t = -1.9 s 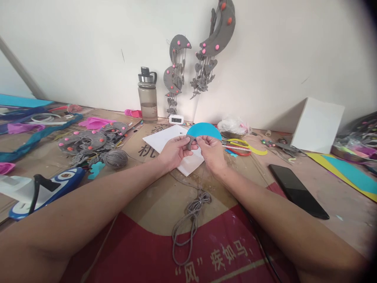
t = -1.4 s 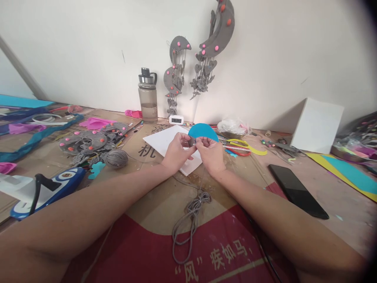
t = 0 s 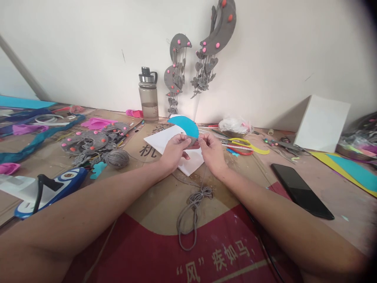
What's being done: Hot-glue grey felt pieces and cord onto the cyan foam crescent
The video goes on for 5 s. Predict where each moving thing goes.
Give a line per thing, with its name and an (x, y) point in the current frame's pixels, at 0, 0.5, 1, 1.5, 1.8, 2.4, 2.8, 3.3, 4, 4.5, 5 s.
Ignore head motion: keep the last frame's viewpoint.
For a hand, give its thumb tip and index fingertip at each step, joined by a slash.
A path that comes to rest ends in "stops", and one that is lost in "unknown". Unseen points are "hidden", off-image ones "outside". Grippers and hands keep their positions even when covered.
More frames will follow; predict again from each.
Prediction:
cyan foam crescent: (187, 125) (189, 125) (193, 128) (201, 125) (199, 125) (204, 126) (194, 121) (163, 98) (110, 67) (140, 75) (185, 121)
loose grey cord: (193, 206) (194, 206) (193, 205) (193, 204) (194, 200) (197, 195) (197, 194) (191, 157) (194, 143) (157, 168) (165, 184)
blue hot glue gun: hidden hidden hidden hidden (227, 125) (227, 125) (227, 125) (227, 125) (227, 125) (227, 125) (206, 143)
left hand: (194, 139)/(189, 141) (194, 137)/(193, 141) (196, 144)/(194, 140) (194, 141)/(190, 141) (193, 137)/(186, 139) (195, 136)/(194, 138) (185, 129)/(185, 133) (158, 112)/(158, 113) (116, 89)/(117, 88) (140, 96)/(141, 97) (177, 129)/(178, 132)
right hand: (199, 138)/(198, 141) (198, 137)/(198, 140) (199, 138)/(198, 141) (195, 142)/(192, 141) (197, 141)/(196, 142) (200, 138)/(199, 142) (193, 142)/(192, 144) (203, 157)/(178, 152) (215, 167)/(202, 143) (156, 219)/(145, 201) (206, 149)/(212, 151)

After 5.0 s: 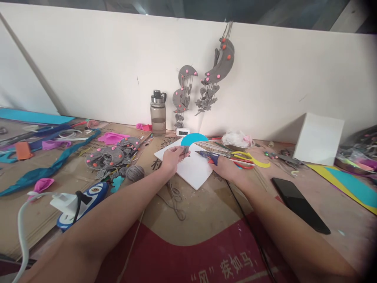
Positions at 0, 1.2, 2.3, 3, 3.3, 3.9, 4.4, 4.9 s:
cyan foam crescent: (192, 139) (192, 142) (190, 141) (187, 137) (193, 138) (209, 142) stops
blue hot glue gun: (210, 157) (203, 153) (204, 152) (209, 148) (210, 155) (226, 155) stops
left hand: (185, 146)/(185, 149) (186, 149)/(185, 150) (185, 148)/(185, 150) (183, 145)/(182, 146) (187, 145)/(186, 146) (196, 147)/(196, 146) stops
right hand: (211, 164)/(216, 164) (200, 162)/(201, 155) (201, 161)/(203, 155) (206, 156)/(206, 155) (209, 160)/(215, 161) (196, 156)/(201, 150) (201, 149)/(202, 154) (206, 149)/(205, 153)

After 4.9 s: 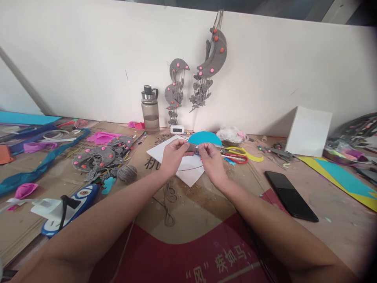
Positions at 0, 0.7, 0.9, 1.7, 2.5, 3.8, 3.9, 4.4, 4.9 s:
cyan foam crescent: (203, 139) (204, 140) (204, 140) (206, 139) (204, 140) (202, 146) (203, 146) (202, 147) (205, 145)
left hand: (191, 143)/(190, 146) (191, 145)/(190, 148) (191, 145)/(190, 148) (192, 145)/(193, 146) (190, 146)/(192, 148) (191, 152)/(190, 152) (192, 152)/(191, 152) (193, 154)/(193, 154) (193, 152)/(187, 150)
right hand: (200, 145)/(199, 150) (201, 145)/(200, 149) (200, 146)/(199, 149) (200, 144)/(202, 151) (198, 146)/(199, 152) (198, 153)/(196, 156) (198, 152)/(197, 156) (197, 153)/(196, 156) (201, 151)/(199, 154)

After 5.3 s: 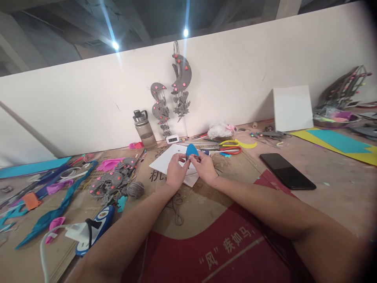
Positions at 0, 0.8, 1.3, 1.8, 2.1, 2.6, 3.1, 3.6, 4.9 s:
cyan foam crescent: (192, 151) (181, 148) (183, 147) (185, 147) (183, 147) stops

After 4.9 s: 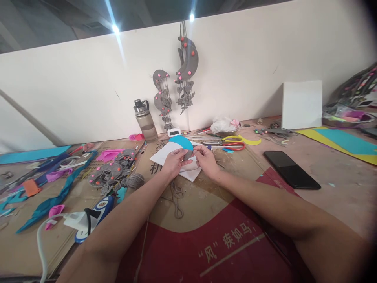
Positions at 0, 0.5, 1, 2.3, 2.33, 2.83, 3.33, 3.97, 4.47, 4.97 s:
cyan foam crescent: (183, 141) (184, 142) (185, 141) (185, 143) (185, 143) (185, 141) (184, 141) (185, 141) (189, 140) (196, 142)

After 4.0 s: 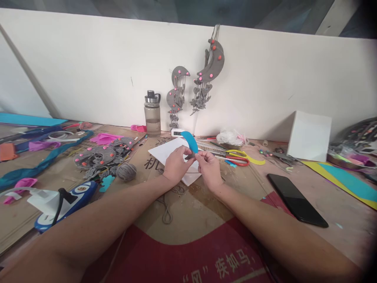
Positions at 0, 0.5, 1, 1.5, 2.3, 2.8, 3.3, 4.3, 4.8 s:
cyan foam crescent: (190, 141) (196, 141) (202, 144) (204, 145) (167, 127) (164, 138) (168, 142) (165, 138) (165, 136)
loose grey cord: (167, 201) (168, 200) (169, 199) (169, 199) (170, 187) (171, 185) (169, 184) (169, 184) (168, 181)
blue hot glue gun: (219, 153) (219, 153) (219, 153) (219, 153) (205, 156) (210, 155) (223, 152) (215, 158) (233, 155)
white square board: (171, 156) (171, 156) (171, 156) (171, 156) (171, 156) (184, 163) (194, 163) (188, 168) (212, 154)
left hand: (195, 158)/(191, 155) (195, 154)/(191, 153) (194, 154)/(189, 154) (196, 153)/(194, 153) (163, 135)/(163, 136) (158, 144)/(160, 145) (165, 148)/(164, 148) (161, 143)/(160, 144) (160, 142)/(160, 144)

